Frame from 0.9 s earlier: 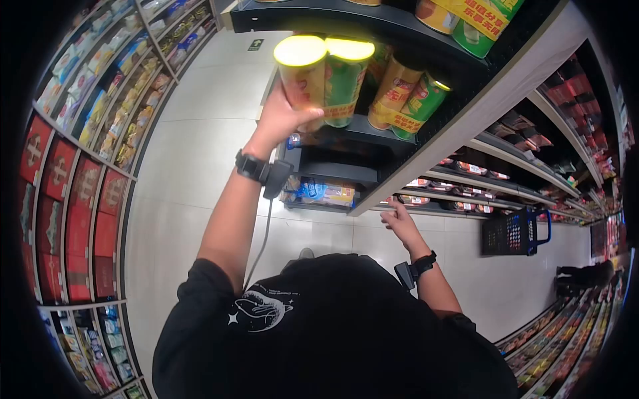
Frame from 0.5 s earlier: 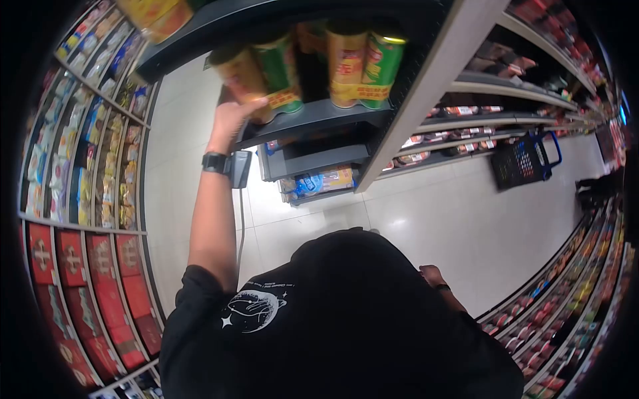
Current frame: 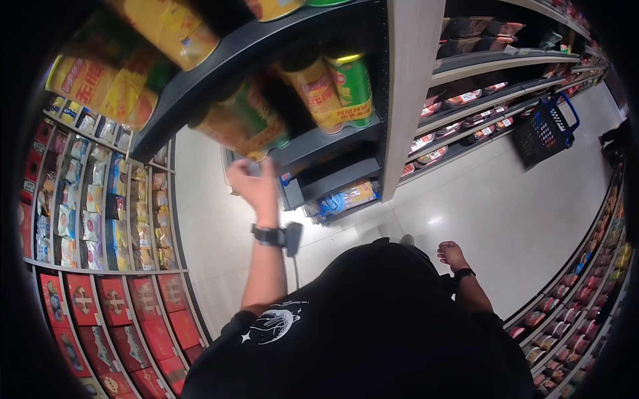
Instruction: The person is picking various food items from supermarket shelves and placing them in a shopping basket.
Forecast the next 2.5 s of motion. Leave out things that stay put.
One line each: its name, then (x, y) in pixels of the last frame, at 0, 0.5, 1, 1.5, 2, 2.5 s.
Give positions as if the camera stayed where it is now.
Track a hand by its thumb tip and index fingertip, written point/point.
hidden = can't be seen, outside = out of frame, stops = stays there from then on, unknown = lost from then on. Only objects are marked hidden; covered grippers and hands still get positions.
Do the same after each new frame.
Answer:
yellow and green chip can twin pack: (243, 122) (243, 122) (243, 122) (239, 124) (263, 122) (274, 120)
left hand: (269, 160)/(248, 161) (341, 126)/(328, 121) (337, 133)/(321, 122) (252, 142)/(225, 132) (274, 150)/(262, 137) (290, 155)/(267, 143)
right hand: (441, 246)/(440, 245) (446, 250)/(444, 250) (445, 244)/(443, 244) (447, 253)/(445, 251) (447, 261)/(444, 261) (464, 255)/(461, 257)

